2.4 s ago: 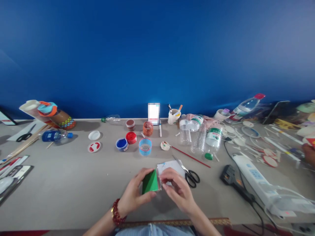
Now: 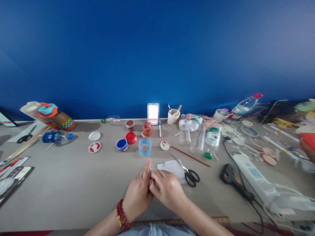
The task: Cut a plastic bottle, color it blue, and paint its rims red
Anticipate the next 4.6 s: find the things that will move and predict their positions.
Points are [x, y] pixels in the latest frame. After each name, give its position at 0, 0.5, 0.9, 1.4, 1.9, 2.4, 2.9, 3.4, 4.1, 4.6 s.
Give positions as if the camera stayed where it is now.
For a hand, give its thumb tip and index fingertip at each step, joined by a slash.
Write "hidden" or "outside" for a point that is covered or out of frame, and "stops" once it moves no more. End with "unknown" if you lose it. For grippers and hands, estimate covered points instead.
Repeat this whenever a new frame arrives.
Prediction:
pack of colored paper squares in clear wrap: [150, 177] [152, 175] [152, 179] [152, 179] [151, 181] [153, 186] [151, 187] [148, 180] [150, 184] [146, 179]
left hand: [149, 186]/[150, 159] [149, 187]/[152, 161] [150, 183]/[157, 171] [150, 183]/[155, 178] [151, 183]/[155, 183] [151, 181]/[152, 182] [152, 178]/[152, 188] [152, 180]/[151, 181] [149, 174]/[148, 180] [154, 183]/[152, 184]
right hand: [155, 181]/[154, 185] [156, 182]/[156, 186] [161, 176]/[160, 182] [158, 177]/[157, 181] [157, 178]/[157, 181] [163, 179]/[162, 184] [161, 181]/[162, 186] [154, 177]/[157, 181] [167, 171]/[166, 181] [157, 179]/[162, 185]

